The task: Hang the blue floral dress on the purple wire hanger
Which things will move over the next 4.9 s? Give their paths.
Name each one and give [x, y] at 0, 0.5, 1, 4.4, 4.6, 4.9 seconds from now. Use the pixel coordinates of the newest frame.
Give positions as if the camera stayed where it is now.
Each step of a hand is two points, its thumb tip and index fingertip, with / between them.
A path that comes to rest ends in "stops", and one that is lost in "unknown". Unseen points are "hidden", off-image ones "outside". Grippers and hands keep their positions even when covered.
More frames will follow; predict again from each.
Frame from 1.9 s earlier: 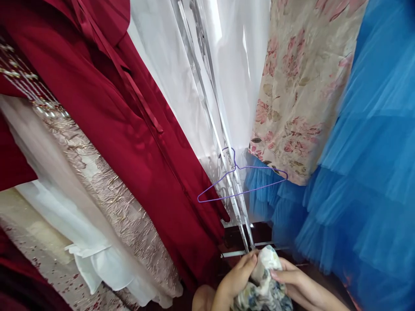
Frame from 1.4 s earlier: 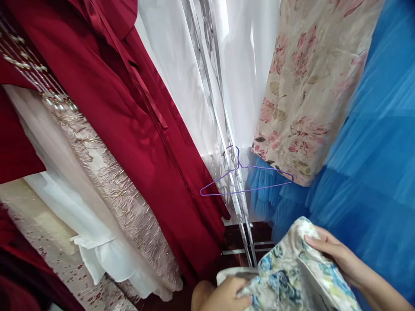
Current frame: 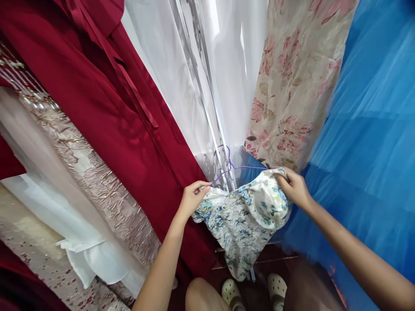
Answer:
blue floral dress: [243, 218] [254, 232] [246, 228] [228, 235] [228, 239] [230, 233]
purple wire hanger: [235, 173] [233, 180] [229, 180] stops
left hand: [209, 188]/[211, 185] [196, 193]/[198, 191] [190, 198]/[192, 196] [221, 273]/[230, 262] [210, 267]/[218, 261] [245, 280]/[237, 269]

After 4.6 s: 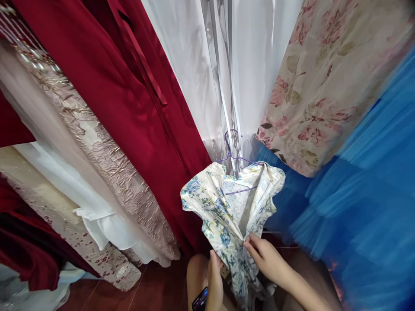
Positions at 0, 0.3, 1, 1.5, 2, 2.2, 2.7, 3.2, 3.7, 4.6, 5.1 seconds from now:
blue floral dress: [232, 225] [235, 219] [234, 217] [241, 213] [244, 212] [240, 205] [259, 208] [253, 234] [260, 262] [254, 218] [245, 207]
left hand: [212, 247]/[220, 243] [246, 264]/[239, 253] [246, 261]/[251, 267] [249, 244]/[256, 243] [237, 183]/[240, 181] [208, 168]/[209, 167] [200, 192]/[202, 189] [220, 205]/[222, 206] [260, 221]/[262, 226] [221, 220]/[218, 225] [191, 172]/[194, 173]
right hand: [246, 243]/[249, 251] [250, 256]/[252, 266] [246, 209]/[245, 219] [243, 177]/[241, 184] [244, 187]/[247, 194] [245, 198]/[247, 204] [252, 215]/[256, 224] [274, 245]/[279, 254] [257, 252]/[252, 256] [252, 163]/[251, 166] [255, 167]/[252, 170]

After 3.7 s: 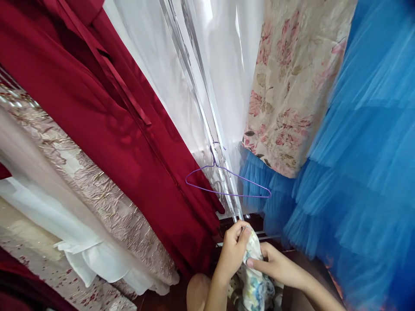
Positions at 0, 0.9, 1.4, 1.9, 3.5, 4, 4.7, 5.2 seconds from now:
blue floral dress: [253, 272] [244, 227] [236, 217] [242, 217] hidden hidden [239, 224] [239, 223]
purple wire hanger: [222, 181] [222, 181] [222, 181] [210, 177] hidden [228, 174] stops
left hand: [250, 229]/[253, 234] [214, 233]/[212, 239] [181, 187]/[185, 187] [188, 182]/[191, 182] unknown
right hand: [249, 262]/[246, 267] [237, 173]/[237, 176] [239, 177]/[238, 179] [254, 182]/[248, 178] unknown

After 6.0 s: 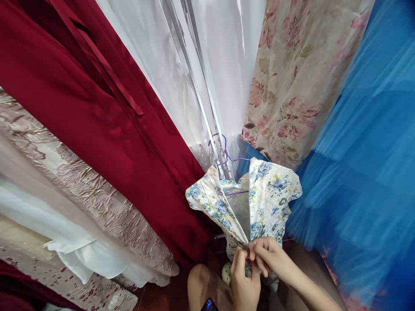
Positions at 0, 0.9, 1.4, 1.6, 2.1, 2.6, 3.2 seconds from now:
blue floral dress: [248, 212] [246, 225] [244, 202] [241, 203] [263, 215] [276, 236] [275, 270]
left hand: [250, 259]/[255, 261] [225, 201]/[224, 187] [192, 170]/[194, 169] [173, 185]/[178, 187] [227, 207]/[229, 208] [277, 238]/[285, 243] [232, 277]/[224, 275]
right hand: [248, 242]/[251, 261] [235, 181]/[233, 193] [237, 200]/[239, 211] [241, 224]/[245, 236] [279, 231]/[279, 244] [271, 221]/[257, 238] [308, 240]/[289, 239]

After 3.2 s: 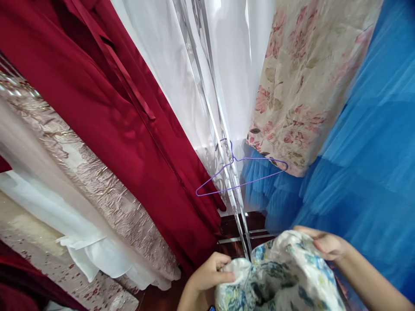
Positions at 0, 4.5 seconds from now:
blue floral dress: [282, 276] [231, 237]
left hand: [238, 281]/[230, 279] [219, 246]/[228, 240]
right hand: [317, 245]/[296, 245] [266, 261]/[260, 260]

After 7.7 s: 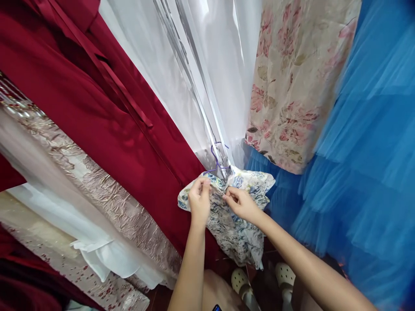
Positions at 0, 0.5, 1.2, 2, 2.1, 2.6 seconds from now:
blue floral dress: [232, 216] [247, 211] [256, 268] [249, 231] [244, 229] [243, 208]
left hand: [207, 180]/[210, 185] [195, 203]/[194, 208] [258, 231]/[259, 230] [220, 218]/[225, 218] [212, 222]/[216, 225] [186, 194]/[192, 190]
right hand: [224, 197]/[230, 203] [242, 229]/[249, 234] [259, 260]/[262, 270] [240, 168]/[240, 174] [242, 174]/[242, 181] [247, 175]/[248, 181]

